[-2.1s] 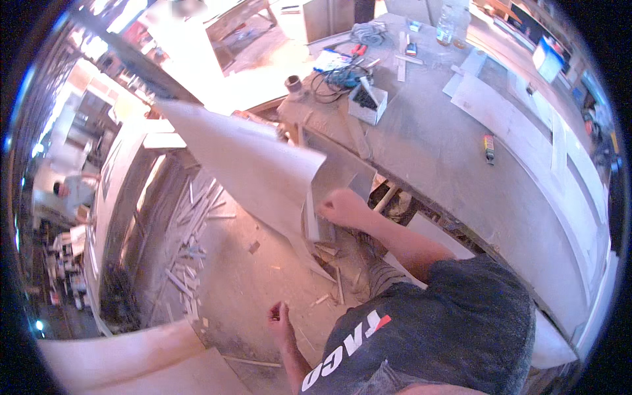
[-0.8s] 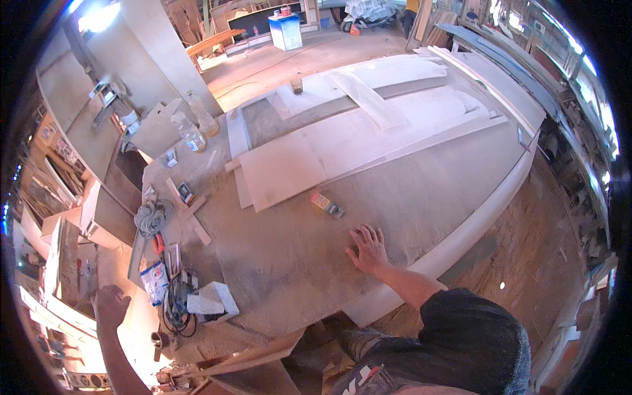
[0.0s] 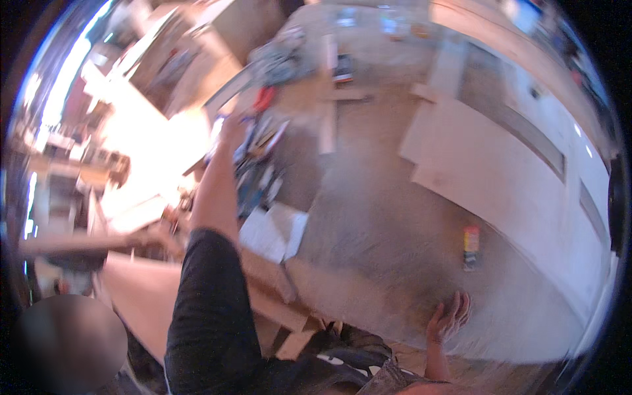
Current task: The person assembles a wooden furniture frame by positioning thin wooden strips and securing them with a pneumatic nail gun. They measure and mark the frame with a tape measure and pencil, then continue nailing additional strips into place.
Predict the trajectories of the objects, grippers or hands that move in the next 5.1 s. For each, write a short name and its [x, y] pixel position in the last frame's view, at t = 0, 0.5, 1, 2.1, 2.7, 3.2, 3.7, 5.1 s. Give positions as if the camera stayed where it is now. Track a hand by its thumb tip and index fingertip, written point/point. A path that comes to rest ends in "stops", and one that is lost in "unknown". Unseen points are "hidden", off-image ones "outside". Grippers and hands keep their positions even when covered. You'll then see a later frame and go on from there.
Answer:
red-handled pliers: [263, 101] [269, 101] [237, 97] outside outside outside outside outside
left hand: [246, 123]/[243, 119] [261, 115]/[260, 107] [231, 93]/[233, 93] outside outside outside outside outside
right hand: [442, 303]/[458, 294] [433, 308]/[452, 297] [432, 300]/[450, 288] outside outside outside outside outside

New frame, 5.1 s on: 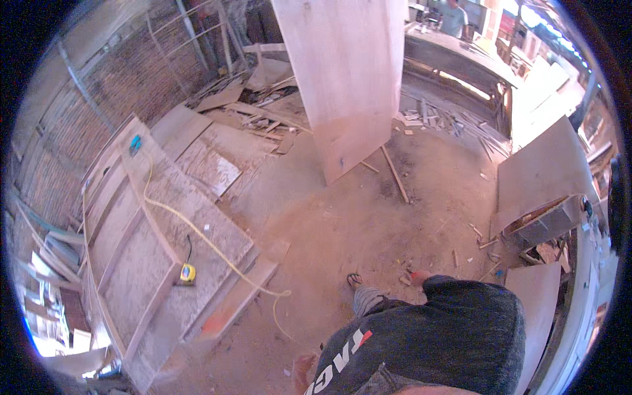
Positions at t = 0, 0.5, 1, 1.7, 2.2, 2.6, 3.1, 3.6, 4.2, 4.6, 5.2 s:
red-handled pliers: [411, 274] [361, 205] [315, 148] [230, 124] [185, 114] [138, 155] [125, 196] [108, 210] [133, 203] [128, 212] [130, 206]
left hand: [312, 342]/[313, 343] [310, 245]/[309, 248] [243, 178]/[243, 179] [160, 205]/[155, 212] [178, 199]/[180, 204] [151, 210]/[157, 218] [132, 234]/[139, 248] [138, 243]/[143, 250] [138, 243]/[143, 249] [132, 229]/[138, 245] [215, 184]/[220, 186]
right hand: [410, 283]/[413, 285] [378, 232]/[382, 236] [314, 155]/[319, 159] [281, 144]/[287, 146] [186, 115]/[191, 118] [141, 154]/[145, 160] [131, 198]/[133, 202] [119, 210]/[121, 214] [134, 207]/[137, 210] [137, 208]/[133, 214] [168, 192]/[166, 193]

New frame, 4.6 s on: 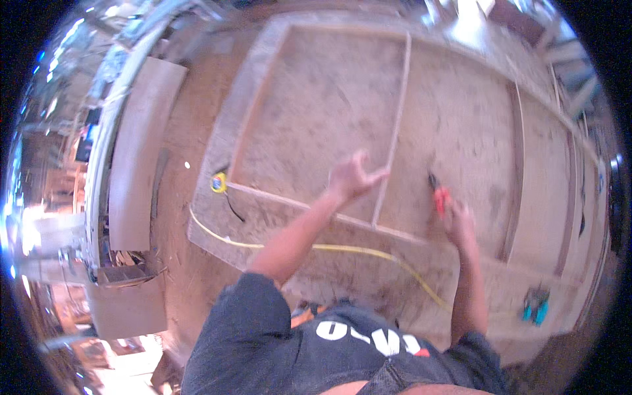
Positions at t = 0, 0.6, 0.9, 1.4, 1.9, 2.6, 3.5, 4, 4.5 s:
red-handled pliers: [439, 197] [444, 210] stops
left hand: [383, 175]/[362, 161] [287, 301]/[286, 300] [248, 320]/[248, 317] [240, 322]/[243, 321] [226, 313]/[228, 316] [180, 258]/[182, 262] [151, 164]/[151, 168] [165, 134]/[165, 135] [196, 82]/[196, 85]
right hand: [442, 214]/[446, 199] [350, 275]/[352, 272] [291, 298]/[292, 294] [219, 277]/[221, 275] [176, 249]/[176, 249] [177, 200]/[178, 198] [189, 153]/[191, 152] [194, 166]/[195, 168] [233, 92]/[238, 93]

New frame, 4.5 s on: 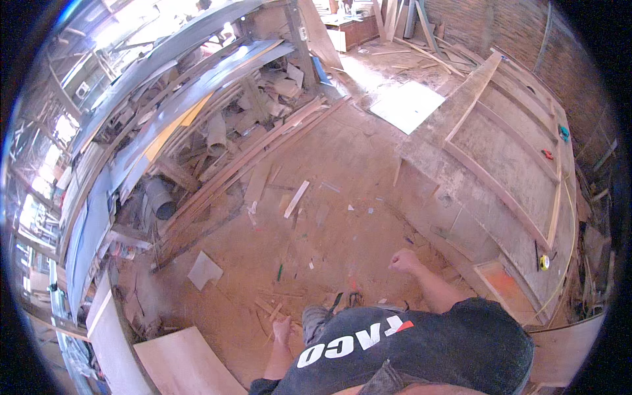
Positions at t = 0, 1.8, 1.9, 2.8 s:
left hand: [294, 317]/[294, 320] [327, 96]/[325, 97] [330, 87]/[328, 89] outside
right hand: [391, 268]/[393, 265] [393, 100]/[397, 106] [395, 102]/[399, 107] [400, 39]/[400, 40]

